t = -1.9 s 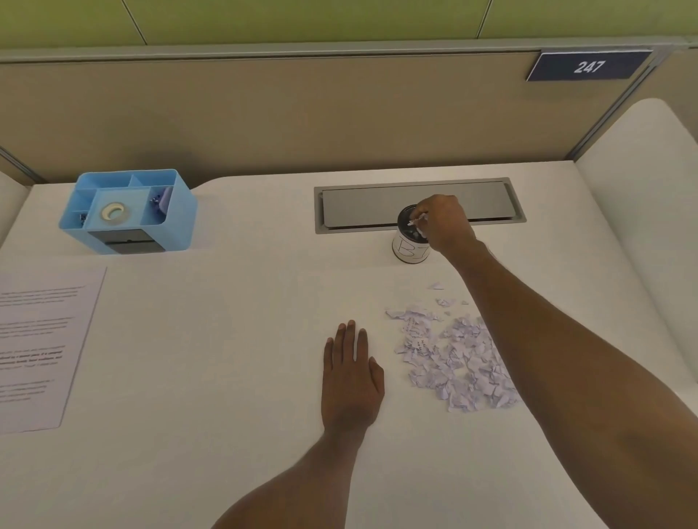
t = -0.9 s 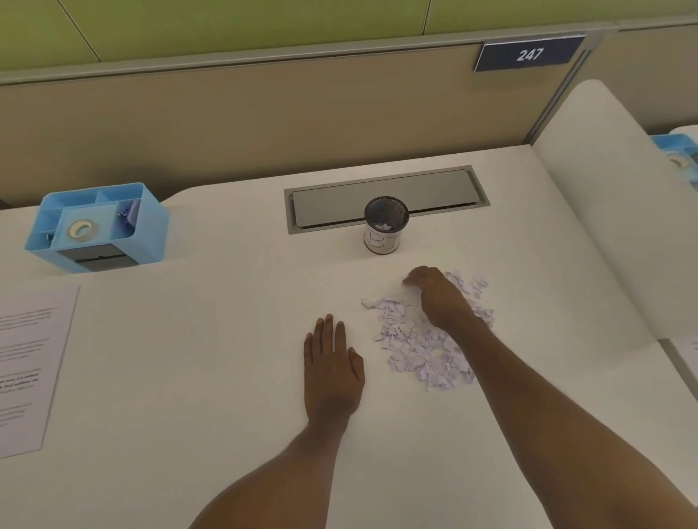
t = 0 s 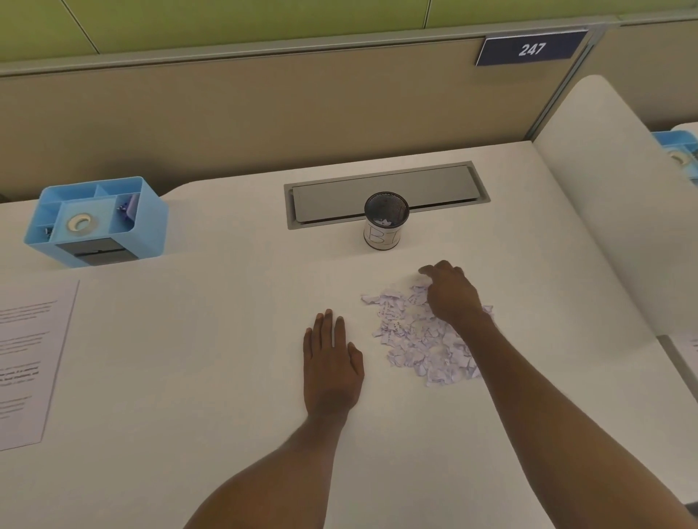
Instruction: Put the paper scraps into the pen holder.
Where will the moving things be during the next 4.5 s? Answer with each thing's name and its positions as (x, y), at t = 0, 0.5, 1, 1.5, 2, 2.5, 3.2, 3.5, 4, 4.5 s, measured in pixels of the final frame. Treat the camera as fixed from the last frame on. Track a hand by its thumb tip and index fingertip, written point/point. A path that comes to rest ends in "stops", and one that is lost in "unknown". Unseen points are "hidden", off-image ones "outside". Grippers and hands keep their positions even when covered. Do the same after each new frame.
small bunch of paper scraps: hidden hidden (421, 299) (413, 256) (386, 209) (383, 215) hidden hidden hidden hidden
right hand: (441, 289)/(424, 269) (422, 321)/(411, 277) (424, 302)/(421, 301) (412, 251)/(410, 248) (393, 212)/(389, 206) (399, 209)/(388, 202) (430, 297)/(416, 288) (381, 291)/(379, 278) (395, 307)/(394, 295) (403, 327)/(396, 296)

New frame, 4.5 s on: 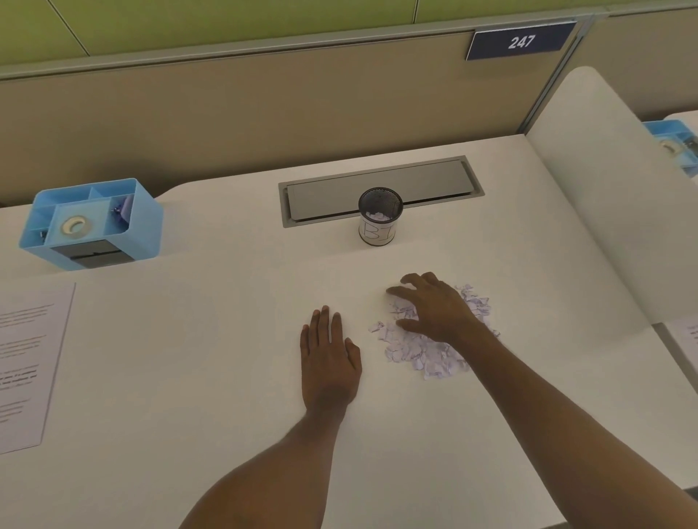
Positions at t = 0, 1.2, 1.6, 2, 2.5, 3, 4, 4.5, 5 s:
pile of paper scraps: (429, 338) (430, 334) (430, 334) (430, 334) (430, 334) (448, 333) (434, 333) (441, 332) (439, 336)
right hand: (399, 321)/(392, 290) (385, 199)/(381, 198) (376, 215)/(374, 207) (382, 214)/(375, 202) (386, 275)/(381, 270) (388, 335)/(386, 326) (416, 325)/(424, 298) (407, 332)/(407, 309) (425, 326)/(421, 327)

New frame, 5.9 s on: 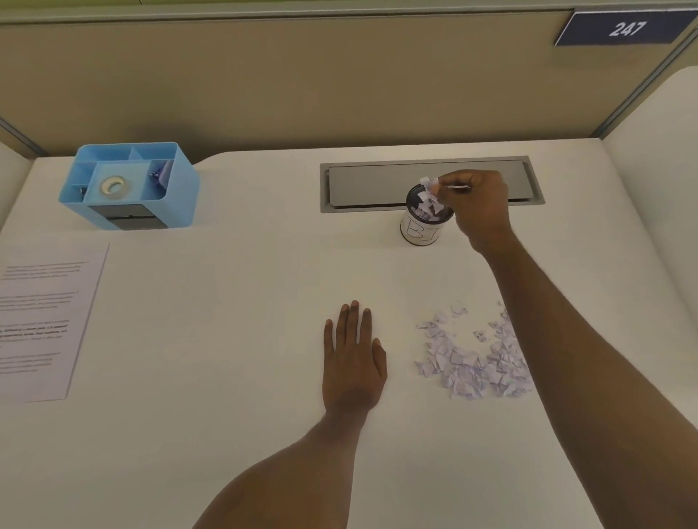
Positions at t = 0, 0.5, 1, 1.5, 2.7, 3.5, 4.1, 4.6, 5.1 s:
pile of paper scraps: (474, 358) (474, 358) (474, 358) (469, 355) (463, 356) (454, 358) (455, 359) stops
small bunch of paper scraps: (430, 196) (419, 207) hidden hidden hidden hidden hidden hidden hidden
small bunch of paper scraps: hidden hidden hidden hidden hidden hidden (470, 327) (447, 207) (422, 204)
right hand: (431, 187)/(435, 187) (433, 213)/(430, 200) (435, 202)/(432, 204) (474, 328)/(453, 305) (501, 343)/(491, 321) (460, 362)/(462, 321) (473, 332)/(468, 327) (445, 210)/(445, 203) (428, 218)/(422, 202)

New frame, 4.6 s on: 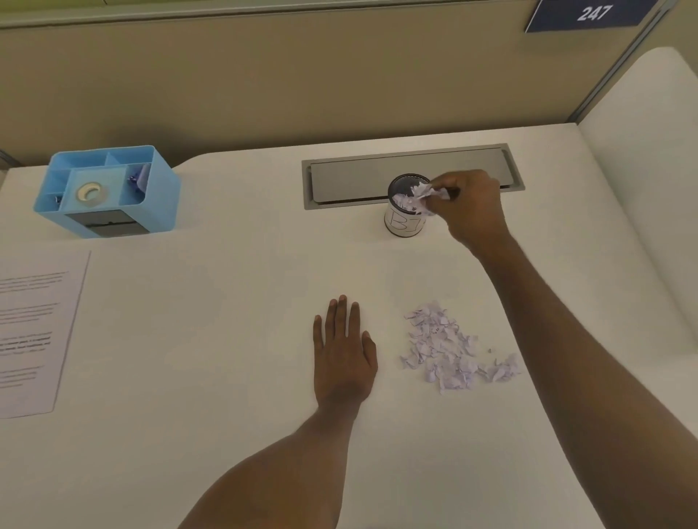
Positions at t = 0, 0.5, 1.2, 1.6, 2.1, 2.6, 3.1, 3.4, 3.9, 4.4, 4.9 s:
small bunch of paper scraps: (426, 196) (404, 196) hidden hidden hidden hidden hidden hidden hidden hidden hidden
small bunch of paper scraps: hidden hidden hidden hidden hidden hidden (437, 326) (438, 325) (421, 203) (403, 196) hidden
right hand: (425, 199)/(425, 192) (410, 208)/(404, 193) (420, 207)/(412, 197) (428, 276)/(422, 274) (424, 330)/(418, 320) (438, 348)/(435, 318) (458, 344)/(444, 339) (450, 329)/(441, 329) (426, 199)/(422, 192) (411, 198)/(413, 187) (422, 198)/(407, 190)

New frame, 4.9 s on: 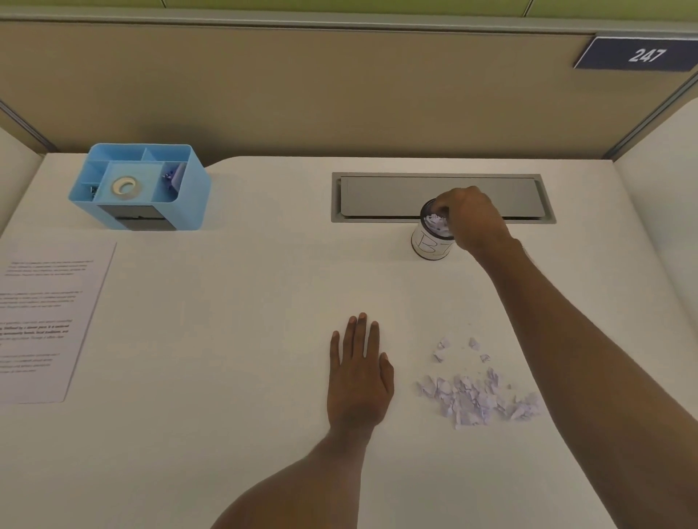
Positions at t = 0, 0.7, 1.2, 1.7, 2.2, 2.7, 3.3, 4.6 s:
pile of paper scraps: (471, 396) (471, 396) (468, 403) (464, 398) (455, 390) (453, 385) (446, 373) (441, 373)
right hand: (454, 224)/(440, 214) (487, 344)/(474, 331) (487, 369)/(469, 340) (514, 390)/(501, 364) (480, 376)/(505, 358) (441, 431)/(503, 382) (446, 385)/(467, 351) (475, 245)/(476, 241)

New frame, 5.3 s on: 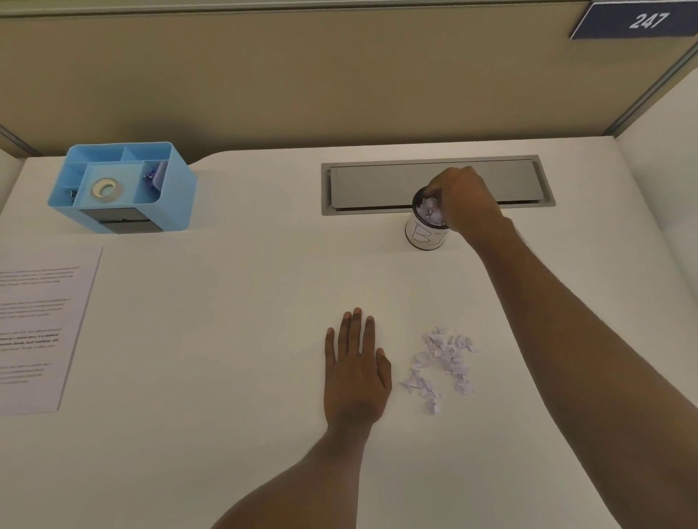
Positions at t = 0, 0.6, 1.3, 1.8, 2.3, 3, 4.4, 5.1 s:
pile of paper scraps: (440, 365) (440, 365) (437, 363) (437, 360) (424, 387) (433, 375) (433, 375) (443, 369)
right hand: (444, 206)/(441, 200) (441, 221)/(432, 210) (455, 362)/(457, 342) (446, 369)/(459, 335) (440, 362)/(435, 341) (468, 378)/(460, 376) (447, 225)/(430, 207) (422, 420)/(408, 392)

